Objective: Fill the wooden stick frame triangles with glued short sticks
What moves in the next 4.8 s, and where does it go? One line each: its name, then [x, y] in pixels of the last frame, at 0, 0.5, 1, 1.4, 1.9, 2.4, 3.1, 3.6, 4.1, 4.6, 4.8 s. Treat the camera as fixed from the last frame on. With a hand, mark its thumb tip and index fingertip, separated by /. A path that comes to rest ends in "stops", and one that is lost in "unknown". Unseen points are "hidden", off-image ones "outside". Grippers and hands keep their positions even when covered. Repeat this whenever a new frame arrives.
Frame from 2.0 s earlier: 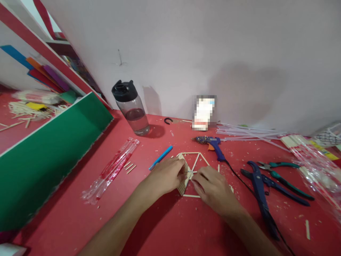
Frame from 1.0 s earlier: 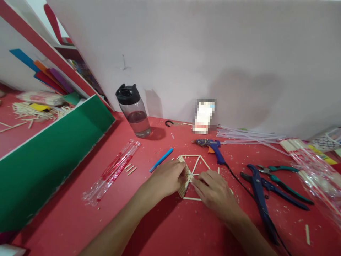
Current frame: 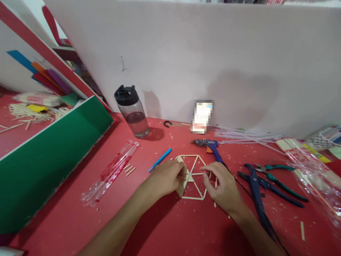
long thin wooden stick: [216, 185] [216, 185] [216, 185] [216, 185] [216, 185] [216, 185] [219, 196] [209, 177] [203, 171] [199, 170] [200, 171]
left hand: [179, 178]/[182, 178] [179, 178]/[183, 179] [179, 178]/[183, 179] [180, 178]/[184, 178] [178, 176]/[175, 176] [183, 179]/[178, 179] [177, 175]/[175, 177] [189, 178]/[192, 179] [188, 165]/[185, 170] [188, 158]/[186, 161] [189, 160]/[185, 163]
right hand: [204, 173]/[200, 172] [193, 181]/[190, 179] [193, 181]/[191, 180] [192, 182]/[190, 179] [232, 167]/[230, 171] [233, 184]/[232, 184] [220, 184]/[220, 187] [220, 170]/[217, 176] [215, 171]/[210, 174] [206, 177]/[197, 175] [207, 178]/[198, 175]

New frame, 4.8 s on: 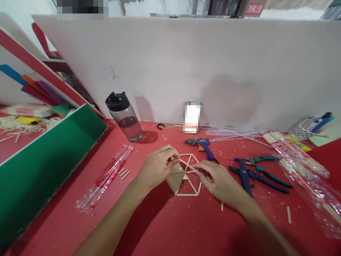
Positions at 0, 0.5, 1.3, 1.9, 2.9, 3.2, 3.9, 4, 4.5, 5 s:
long thin wooden stick: [190, 166] [189, 175] [197, 184] stops
left hand: [181, 158]/[177, 162] [173, 169]/[175, 171] [178, 179]/[172, 177] stops
right hand: [199, 173]/[190, 172] [195, 179]/[189, 180] [204, 185]/[202, 190] [195, 184]/[186, 187] [197, 183]/[191, 188] [196, 184]/[189, 188] [196, 186]/[189, 188] [196, 184]/[191, 188] [195, 186]/[191, 191] [196, 184]/[190, 186]

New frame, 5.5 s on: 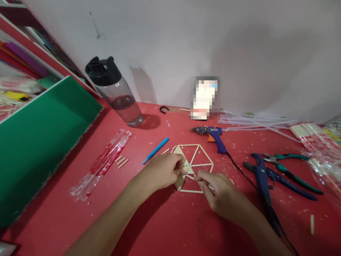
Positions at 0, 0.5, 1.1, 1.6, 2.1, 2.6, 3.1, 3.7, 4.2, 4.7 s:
long thin wooden stick: [200, 181] [199, 186] [200, 182] [197, 186] [199, 181] [190, 179] [200, 181] [200, 180] [201, 180] [198, 183]
right hand: [202, 183]/[196, 186] [202, 187]/[194, 189] [202, 183]/[197, 186] [202, 188]/[191, 185] [203, 185]/[189, 178] [207, 190]/[189, 179] [202, 183]/[191, 180] [202, 183]/[192, 182] [204, 182]/[193, 181] [205, 184]/[191, 182]

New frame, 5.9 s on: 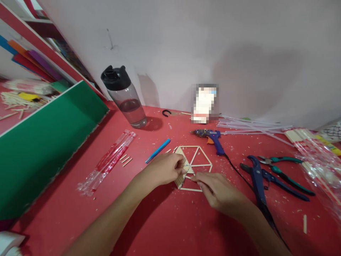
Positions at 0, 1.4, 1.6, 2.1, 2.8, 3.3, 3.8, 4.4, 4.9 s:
right hand: [202, 184]/[190, 182] [205, 188]/[190, 185] [202, 184]/[190, 182] [204, 186]/[190, 184] [203, 186]/[191, 185] [202, 182]/[192, 182] [201, 187]/[190, 187] [200, 184]/[189, 182] [203, 189]/[190, 190]

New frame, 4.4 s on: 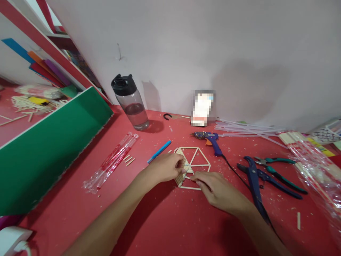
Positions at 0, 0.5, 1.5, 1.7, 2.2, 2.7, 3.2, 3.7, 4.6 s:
right hand: [199, 182]/[189, 181] [202, 188]/[190, 188] [201, 185]/[190, 186] [201, 184]/[190, 183] [202, 185]/[191, 186] [202, 187]/[190, 190] [202, 184]/[188, 182] [200, 183]/[189, 182] [202, 187]/[189, 186]

